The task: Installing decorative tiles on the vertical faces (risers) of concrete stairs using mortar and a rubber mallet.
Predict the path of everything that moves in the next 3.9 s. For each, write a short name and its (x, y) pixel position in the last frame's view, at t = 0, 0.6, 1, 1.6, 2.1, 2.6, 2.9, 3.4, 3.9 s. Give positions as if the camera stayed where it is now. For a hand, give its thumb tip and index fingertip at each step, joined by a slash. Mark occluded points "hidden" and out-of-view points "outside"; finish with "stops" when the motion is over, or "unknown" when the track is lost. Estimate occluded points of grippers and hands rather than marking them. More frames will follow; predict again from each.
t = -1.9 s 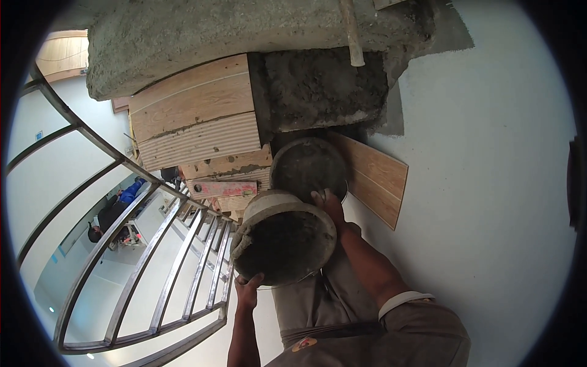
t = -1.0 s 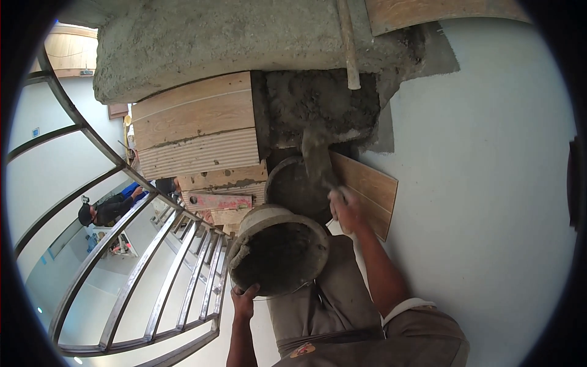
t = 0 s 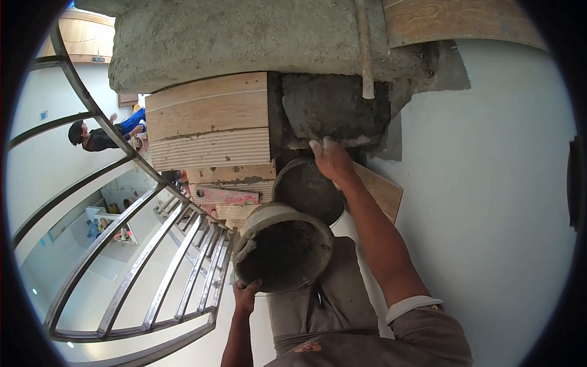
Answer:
mortar bucket with crusted rim: (283, 249) (289, 245) (297, 241) (298, 234) (296, 232) (294, 235) (293, 233) (283, 238) (282, 245)
wooden-handled trowel: (314, 135) (343, 225) (330, 229) (327, 223) (317, 223) (315, 231) (296, 242) (310, 251) (311, 139)
left hand: (259, 282)/(258, 277) (269, 279)/(262, 265) (282, 279)/(273, 262) (282, 274)/(272, 254) (284, 275)/(278, 260) (281, 276)/(275, 263) (280, 277)/(275, 267) (271, 282)/(267, 273) (270, 288)/(268, 278)
right hand: (312, 143)/(326, 148) (346, 256)/(358, 248) (342, 237)/(346, 235) (340, 245)/(340, 237) (337, 250)/(336, 244) (333, 251)/(332, 245) (315, 262)/(312, 256) (328, 275)/(329, 260) (324, 158)/(315, 163)

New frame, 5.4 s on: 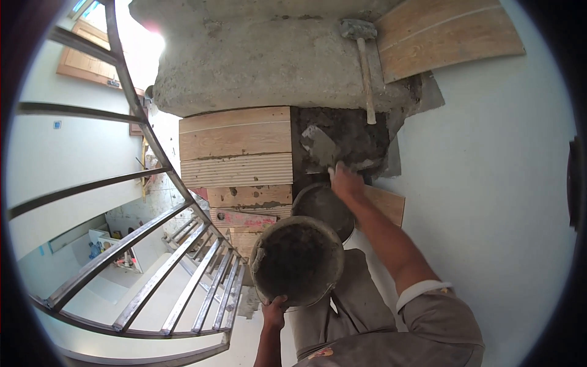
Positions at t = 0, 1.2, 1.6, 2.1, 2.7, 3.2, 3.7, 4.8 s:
mortar bucket with crusted rim: (296, 261) (289, 264) (286, 264) (288, 264) (303, 256) (305, 257) (307, 256) (299, 259)
wooden-handled trowel: (328, 161) (320, 151) (340, 166) (347, 164) (349, 229) (333, 232) (330, 248) (340, 246)
left hand: (284, 298)/(279, 289) (277, 298)/(272, 289) (270, 297)/(266, 289) (272, 296)/(267, 288) (287, 287)/(273, 273) (294, 285)/(272, 263) (295, 292)/(277, 272) (286, 295)/(278, 284)
right hand: (330, 170)/(340, 169) (325, 161)/(332, 159) (340, 167)/(340, 177) (345, 168)/(345, 181) (362, 251)/(363, 243) (347, 248)/(346, 244) (341, 264)/(339, 260) (353, 274)/(351, 268)

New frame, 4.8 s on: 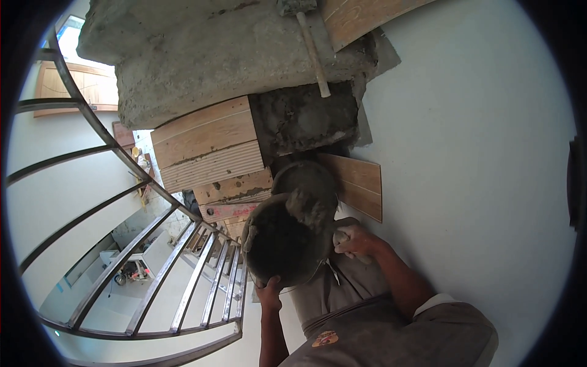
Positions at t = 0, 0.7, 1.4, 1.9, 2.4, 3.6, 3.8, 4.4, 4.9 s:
mortar bucket with crusted rim: (286, 240) (281, 244) (281, 240) (281, 244) (281, 244) (281, 241) (275, 245) (278, 242) (282, 237)
wooden-handled trowel: (323, 223) (344, 156) (348, 138) (335, 146) (293, 133) (339, 135) (298, 142) (292, 145) (299, 238)
left hand: (278, 277)/(270, 268) (271, 279)/(264, 269) (271, 278)/(265, 268) (274, 280)/(268, 271) (274, 281)/(268, 270) (273, 277)/(268, 267) (267, 282)/(261, 272) (268, 278)/(262, 267) (270, 273)/(265, 268)
right hand: (339, 250)/(338, 244) (346, 162)/(347, 167) (347, 135)/(344, 152) (336, 145)/(335, 158) (296, 135)/(301, 141) (329, 149)/(336, 149) (304, 148)/(300, 157) (299, 143)/(298, 156) (308, 247)/(319, 239)

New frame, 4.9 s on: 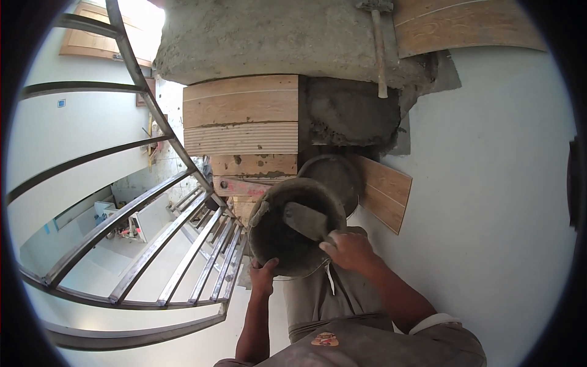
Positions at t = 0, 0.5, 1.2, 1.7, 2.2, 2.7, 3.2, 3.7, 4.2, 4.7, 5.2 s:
mortar bucket with crusted rim: (296, 227) (265, 259) (263, 265) (267, 262) (266, 265) (273, 266) stops
wooden-handled trowel: (317, 231) (285, 256) (279, 256) (280, 251) (276, 251) (280, 252) (286, 256) (285, 259) (285, 256) stops
bucket of cement slurry with wire handle: (331, 179) (331, 179) (328, 197) (305, 264) (235, 200) outside outside outside outside outside outside
left hand: (276, 261)/(271, 255) (252, 299)/(248, 291) (263, 303)/(259, 296) (273, 295)/(270, 291) (279, 296)/(278, 295) (288, 296)/(287, 295) (284, 300)/(279, 300) (288, 302)/(284, 300) stops
right hand: (326, 242)/(336, 237) (343, 213)/(348, 217) (359, 199)/(345, 204) (358, 186)/(365, 197) (296, 11)/(393, 39) outside outside (375, 1)/(376, 8) outside outside outside

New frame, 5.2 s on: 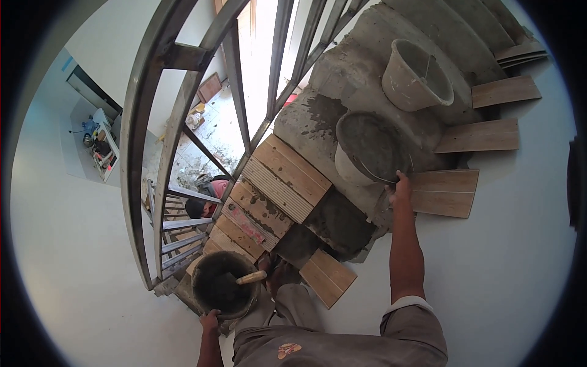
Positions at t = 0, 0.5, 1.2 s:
bucket of cement slurry with wire handle: (371, 150) (357, 137) (371, 152)
right hand: (396, 170)/(395, 171) (384, 143)/(386, 146) (401, 174)/(401, 175)

